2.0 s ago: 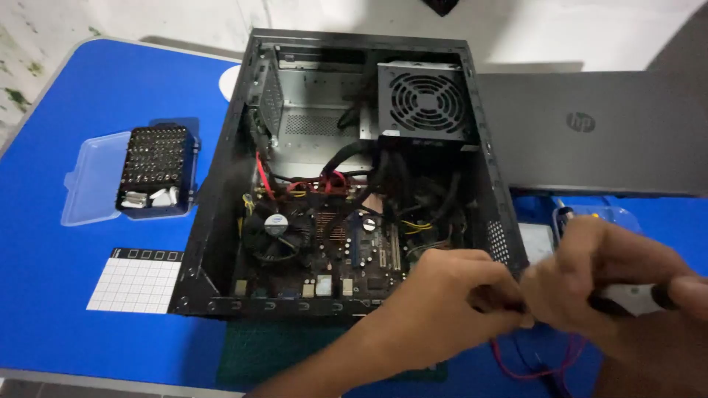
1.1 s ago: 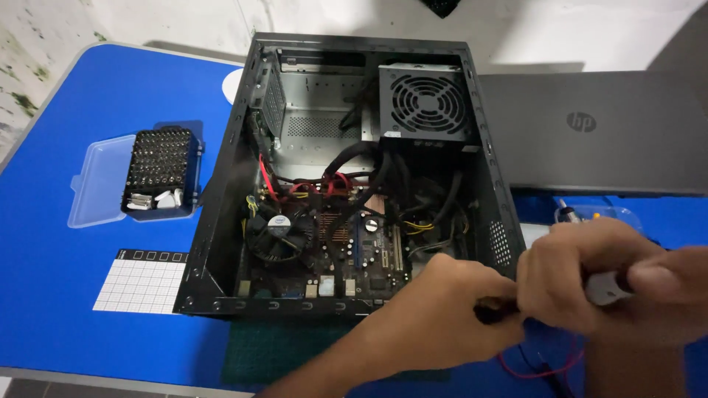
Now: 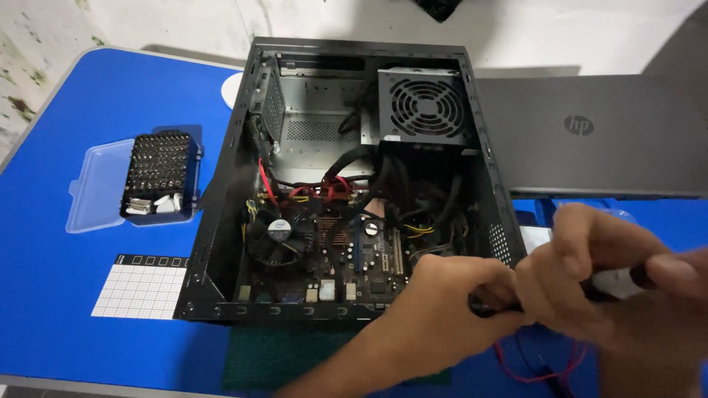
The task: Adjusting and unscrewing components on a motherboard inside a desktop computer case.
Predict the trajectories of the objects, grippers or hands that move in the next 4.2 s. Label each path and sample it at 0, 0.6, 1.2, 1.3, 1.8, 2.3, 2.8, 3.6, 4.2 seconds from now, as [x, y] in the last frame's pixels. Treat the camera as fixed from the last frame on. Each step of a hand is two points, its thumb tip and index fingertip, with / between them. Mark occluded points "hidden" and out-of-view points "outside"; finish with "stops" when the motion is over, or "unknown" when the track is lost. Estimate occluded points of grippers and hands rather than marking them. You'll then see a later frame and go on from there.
black and white precision screwdriver: [600, 287] [617, 301] [615, 300] [604, 284] [621, 296] [595, 283] [522, 252] [225, 241] [141, 255]
left hand: [528, 318]/[522, 301] [531, 324]/[528, 309] [533, 316]/[525, 307] [530, 318]/[526, 313] [540, 323]/[511, 311] [504, 304]/[505, 312] [453, 303]/[460, 294] [269, 304]/[273, 287] [214, 314]/[221, 297]
right hand: [637, 255]/[576, 278] [660, 274]/[580, 298] [645, 274]/[580, 292] [656, 268]/[574, 287] [675, 284]/[570, 265] [630, 268]/[569, 304] [572, 207]/[478, 251] [218, 196]/[215, 257] [105, 216]/[125, 278]

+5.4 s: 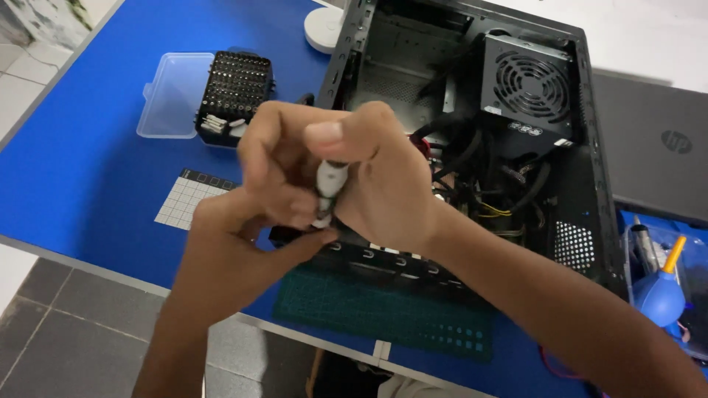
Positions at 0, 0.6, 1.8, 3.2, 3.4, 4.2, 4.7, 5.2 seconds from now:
black and white precision screwdriver: [329, 188] [311, 197] [347, 183] [335, 199] [335, 187] [359, 212] [312, 174] [313, 192]
left hand: [329, 238]/[316, 214] [328, 229]/[307, 227] [325, 235]/[302, 219] [312, 238]/[310, 242] [299, 241]/[314, 232] [310, 241]/[276, 232] [303, 263]/[280, 230] [279, 244]/[289, 250]
right hand: [315, 141]/[267, 192] [283, 123]/[222, 176] [346, 116]/[307, 168] [303, 143]/[262, 162] [292, 139]/[337, 214] [350, 151]/[289, 158] [294, 121]/[265, 179] [280, 132]/[237, 210]

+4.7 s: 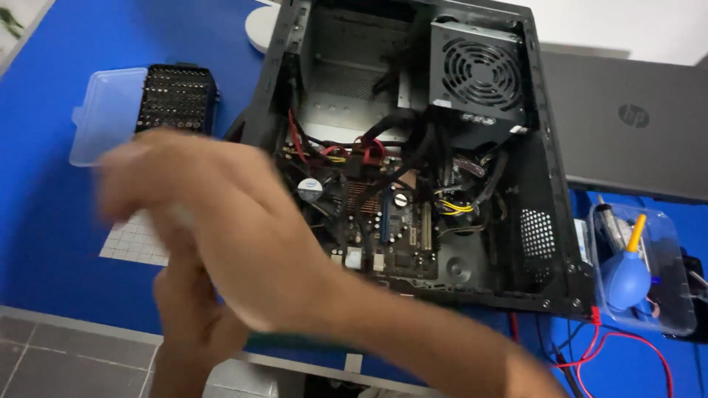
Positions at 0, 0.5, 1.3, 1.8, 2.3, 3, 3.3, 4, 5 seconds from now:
black and white precision screwdriver: [186, 219] [187, 241] [230, 256] [253, 231] [212, 255] [151, 212] [127, 224] [119, 234] hidden
left hand: [250, 288]/[224, 254] [219, 272]/[233, 276] [263, 267]/[237, 263] [271, 264]/[228, 250] [262, 267]/[248, 257] [233, 255]/[223, 231] [229, 258]/[218, 235] [211, 258]/[209, 255] [227, 252]/[204, 237]
right hand: [147, 162]/[123, 233] [106, 186]/[95, 273] [190, 197]/[156, 190] [248, 179]/[243, 234] [149, 208]/[146, 256] [75, 155]/[88, 226] [47, 170]/[51, 243] [24, 176]/[32, 282] [120, 169]/[120, 198]

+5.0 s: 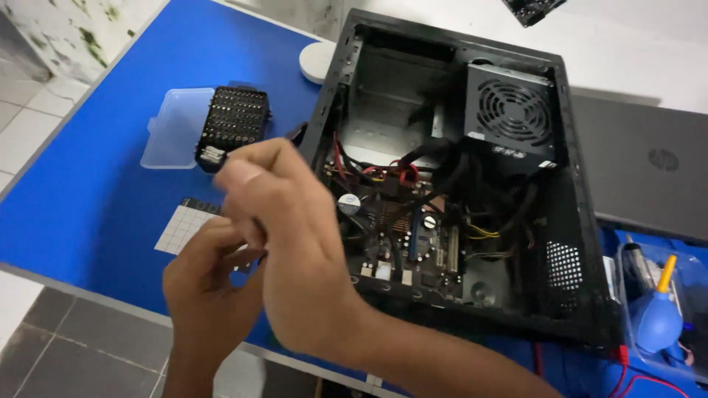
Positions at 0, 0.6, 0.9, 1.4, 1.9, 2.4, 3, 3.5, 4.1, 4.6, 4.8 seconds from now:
black and white precision screwdriver: hidden [255, 202] [274, 208] [275, 221] [257, 213] [245, 223] [240, 218] [243, 241] [252, 213] [231, 229] [240, 228]
left hand: [279, 255]/[263, 238] [284, 247]/[271, 233] [285, 246]/[266, 235] [282, 249]/[274, 229] [292, 251]/[270, 221] [272, 254]/[280, 248] [272, 255]/[264, 239] [262, 257]/[285, 247] [261, 255]/[278, 231] [278, 256]/[255, 257] [272, 256]/[253, 242]
right hand: [239, 174]/[228, 197] [228, 128]/[184, 159] [255, 129]/[202, 169] [257, 161]/[227, 192] [225, 162]/[200, 201] [202, 172]/[166, 202] [205, 169]/[175, 195] [170, 196]/[86, 256] [201, 167]/[162, 193] [188, 169]/[170, 196] [189, 160]/[149, 177]

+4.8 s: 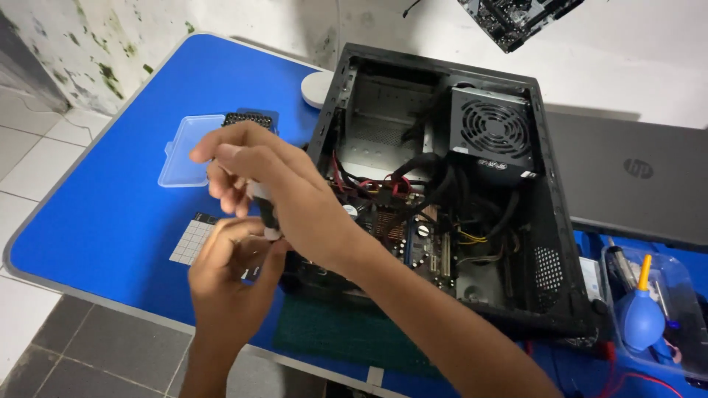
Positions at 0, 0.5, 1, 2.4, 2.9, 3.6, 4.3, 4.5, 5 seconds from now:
black and white precision screwdriver: [264, 207] hidden hidden hidden hidden [392, 142] [445, 126] [440, 127] [454, 97]
small metal screw: hidden hidden hidden hidden hidden hidden hidden [400, 180] [397, 114]
left hand: [285, 245]/[269, 233] [288, 252]/[283, 236] [278, 253]/[275, 230] [279, 254]/[278, 240] [292, 263]/[279, 249] [376, 233]/[366, 215] [418, 212]/[412, 186] [405, 192]/[397, 183] [398, 120]/[400, 109]
right hand: [229, 152]/[198, 167] [253, 160]/[233, 182] [261, 164]/[256, 180] [220, 155]/[217, 195] [249, 179]/[248, 231] [373, 163]/[346, 180] [431, 124]/[420, 149] [432, 118]/[420, 139] [434, 85]/[418, 105]

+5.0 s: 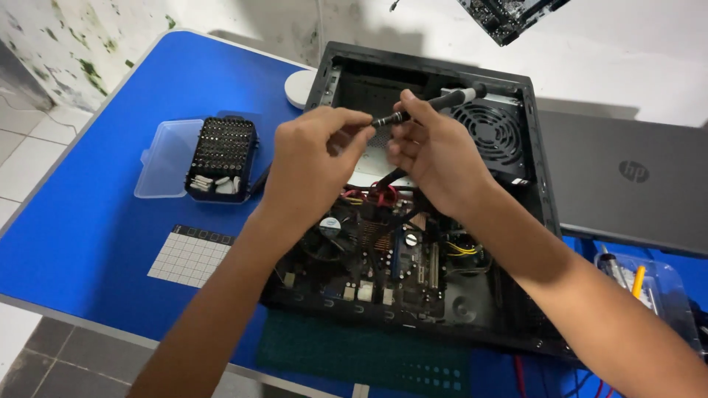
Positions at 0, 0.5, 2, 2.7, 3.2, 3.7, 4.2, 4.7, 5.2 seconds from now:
black and white precision screwdriver: [431, 105] [350, 94] [287, 110] [288, 111] [349, 86] [429, 105] [457, 89] [476, 84] [494, 77]
small metal screw: [368, 125] [282, 116] hidden hidden hidden hidden hidden hidden hidden
left hand: [370, 131]/[372, 120] [285, 121]/[280, 114] [225, 146]/[224, 157] [236, 160]/[236, 160] [244, 141]/[235, 130] [306, 134]/[313, 133] [331, 130]/[327, 124] [466, 247]/[459, 224] [464, 241]/[452, 234]
right hand: [408, 93]/[394, 112] [311, 91]/[314, 104] [243, 119]/[251, 129] [243, 121]/[255, 128] [319, 104]/[310, 112] [408, 124]/[396, 126] [433, 110]/[421, 112] [451, 100]/[438, 104] [467, 91]/[451, 93]

